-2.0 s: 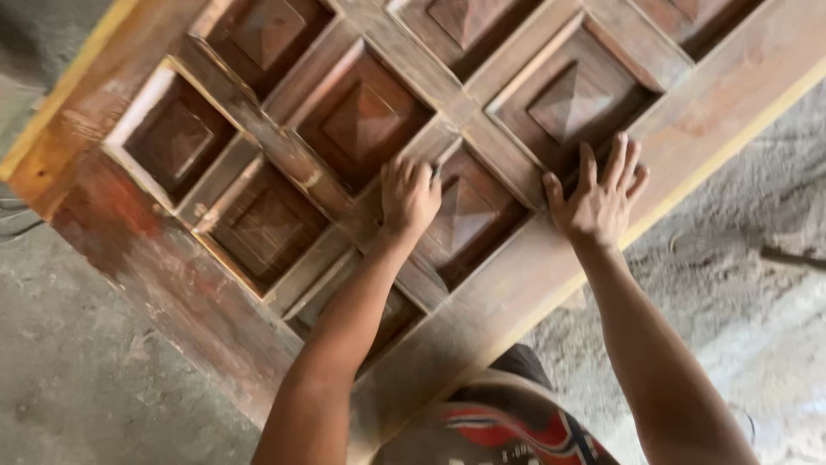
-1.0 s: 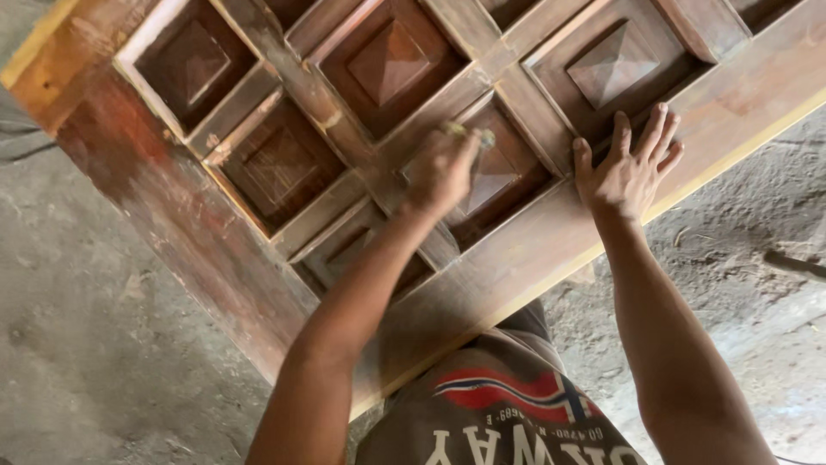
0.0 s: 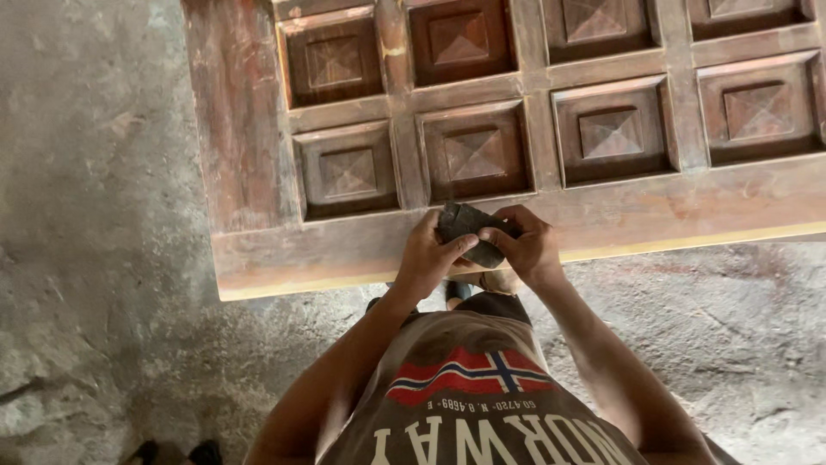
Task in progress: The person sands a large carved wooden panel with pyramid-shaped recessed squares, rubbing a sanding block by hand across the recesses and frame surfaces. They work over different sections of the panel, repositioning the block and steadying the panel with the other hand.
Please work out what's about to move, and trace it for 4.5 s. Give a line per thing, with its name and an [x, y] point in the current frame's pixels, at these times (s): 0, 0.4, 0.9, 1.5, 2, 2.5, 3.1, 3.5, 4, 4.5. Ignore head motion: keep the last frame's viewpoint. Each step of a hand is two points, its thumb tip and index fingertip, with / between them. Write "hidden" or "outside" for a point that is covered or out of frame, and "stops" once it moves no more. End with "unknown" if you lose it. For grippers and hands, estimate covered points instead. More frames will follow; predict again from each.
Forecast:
folded sandpaper sanding block: [470, 234] [464, 240] [513, 174] [529, 116] [464, 206] [470, 211] [480, 197] [460, 145] [457, 193] [518, 184]
left hand: [471, 237]/[462, 219] [450, 238]/[467, 236] [405, 196]/[369, 171] [412, 203]/[380, 178] [413, 205]/[378, 180] [410, 202]/[376, 178] stops
right hand: [486, 231]/[496, 220] [479, 252]/[467, 251] [520, 158]/[511, 146] [521, 134]/[532, 139] [466, 204]/[461, 203] [479, 206]/[475, 202] [480, 200]/[476, 199] [459, 167]/[451, 162] [454, 182]/[452, 172] [520, 176]/[509, 182]

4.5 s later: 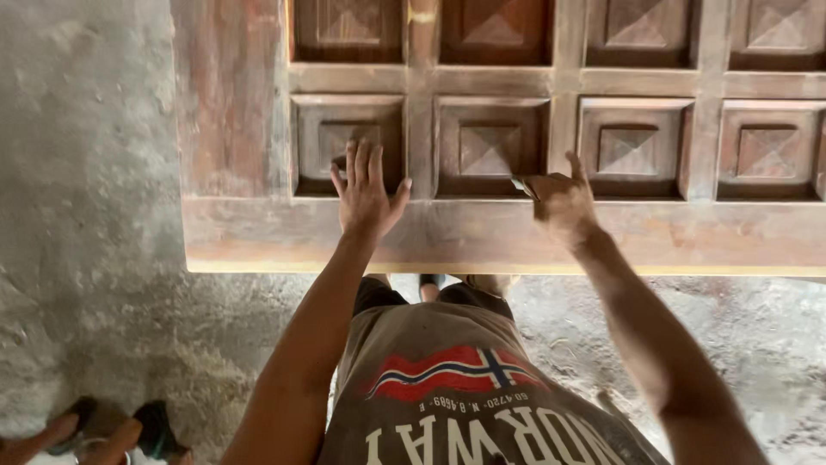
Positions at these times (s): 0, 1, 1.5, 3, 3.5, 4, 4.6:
folded sandpaper sanding block: [527, 186] [488, 179] [485, 183] [487, 178] [507, 190] [489, 190] [481, 196]
left hand: [404, 184]/[375, 149] [490, 194]/[488, 186] [482, 199]/[469, 193] [473, 186]/[470, 179] [495, 195]/[500, 191] [495, 194]/[508, 187] [492, 201]/[496, 204]
right hand: [530, 179]/[517, 183] [552, 207]/[602, 204] [556, 209]/[605, 204] [554, 212]/[603, 204] [556, 212]/[605, 206] [551, 217]/[602, 209] [556, 211]/[605, 205]

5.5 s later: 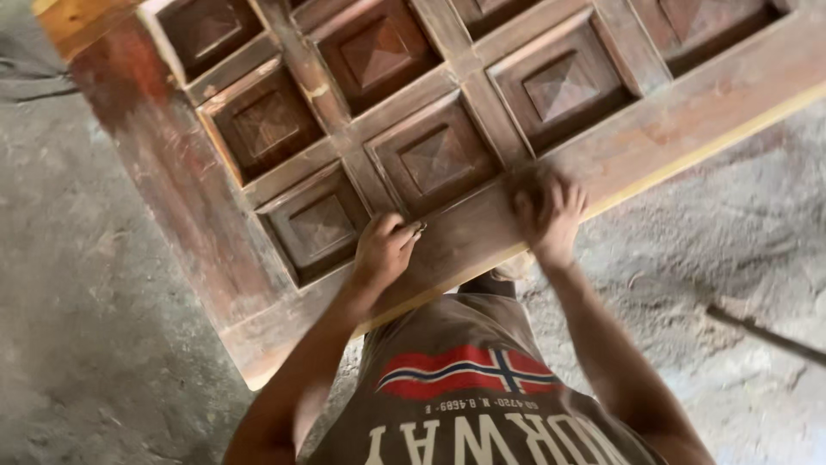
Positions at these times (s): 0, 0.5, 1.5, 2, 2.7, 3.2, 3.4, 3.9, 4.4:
folded sandpaper sanding block: [414, 230] [448, 243] [490, 120] [528, 105] [490, 124] [448, 193] [401, 157] [405, 199] [398, 161]
left hand: [415, 234]/[413, 228] [443, 252]/[444, 240] [339, 233]/[302, 223] stops
right hand: [517, 195]/[540, 168] [455, 245]/[446, 235] [487, 122]/[498, 107] [520, 75]/[531, 83] [468, 137]/[488, 135] [433, 185]/[436, 187] [403, 169]/[419, 150] [396, 178]/[398, 169] [398, 178]/[406, 180]

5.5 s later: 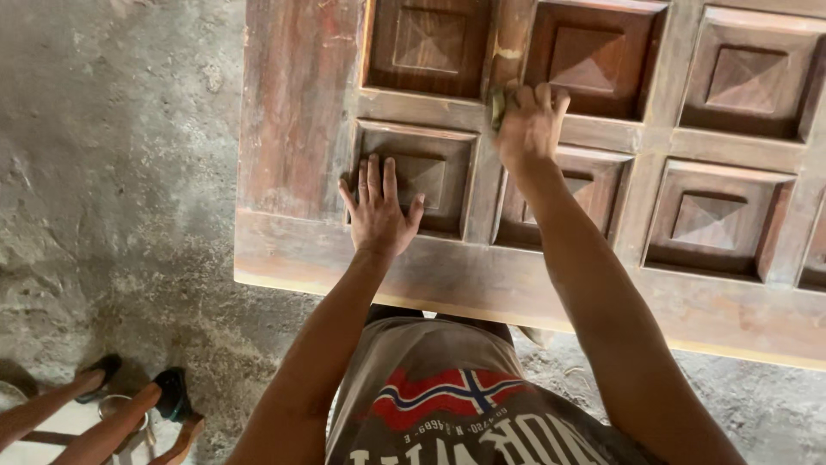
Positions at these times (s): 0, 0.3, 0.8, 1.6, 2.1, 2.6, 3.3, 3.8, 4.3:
folded sandpaper sanding block: [499, 107] [502, 87] [519, 111] [637, 144] [529, 131] [409, 235] [293, 287] [314, 212] [403, 203]
left hand: [418, 195]/[386, 159] [421, 195]/[388, 157] [419, 191]/[387, 156] [420, 195]/[385, 158] [425, 190]/[392, 154] [325, 268]/[335, 227] [237, 244]/[245, 222] [163, 130]/[179, 112] [237, 26]/[252, 6]
right hand: [488, 129]/[497, 114] [487, 108]/[500, 81] [535, 113]/[531, 105] [634, 145]/[630, 147] [528, 143]/[545, 166] [399, 234]/[411, 212] [283, 277]/[289, 276] [308, 203]/[312, 203] [400, 192]/[404, 194]

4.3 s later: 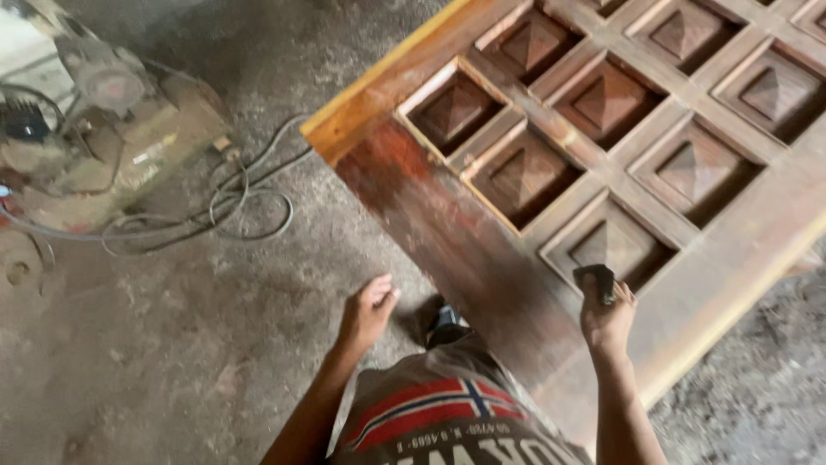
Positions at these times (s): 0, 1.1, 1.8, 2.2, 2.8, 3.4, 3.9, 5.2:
folded sandpaper sanding block: [596, 282] [458, 261] [621, 171] [569, 164] [511, 156] [512, 146] [530, 157] [510, 151]
left hand: [397, 290]/[388, 274] [365, 142]/[357, 117] [459, 157]/[456, 125] [459, 170]/[454, 132] stops
right hand: [587, 277]/[586, 277] [464, 271]/[473, 235] [616, 156]/[621, 150] unknown

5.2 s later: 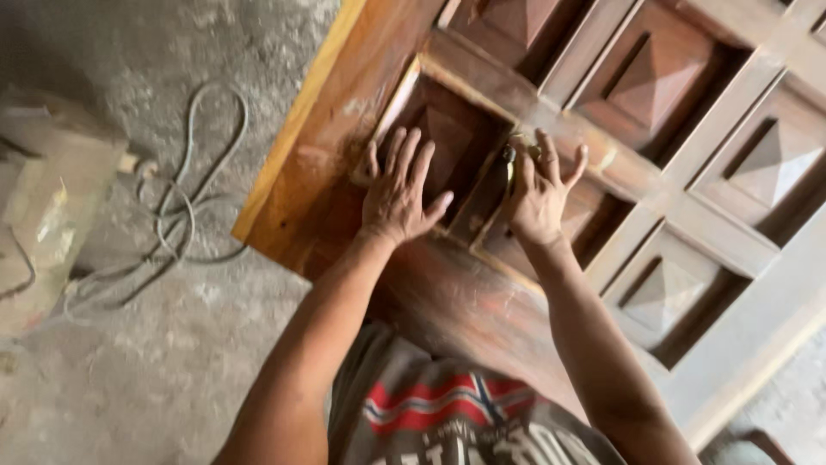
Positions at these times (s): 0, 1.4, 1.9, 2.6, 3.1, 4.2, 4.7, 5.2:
folded sandpaper sanding block: [515, 155] [553, 147] [538, 141] [527, 129] [491, 105] [614, 177] [576, 175] [600, 143]
right hand: [516, 172]/[514, 138] [537, 150]/[532, 128] [549, 163]/[533, 135] [500, 111]/[489, 92] [491, 112]/[485, 83] [605, 188]/[596, 153] [582, 186]/[589, 162] [622, 150]/[617, 132]

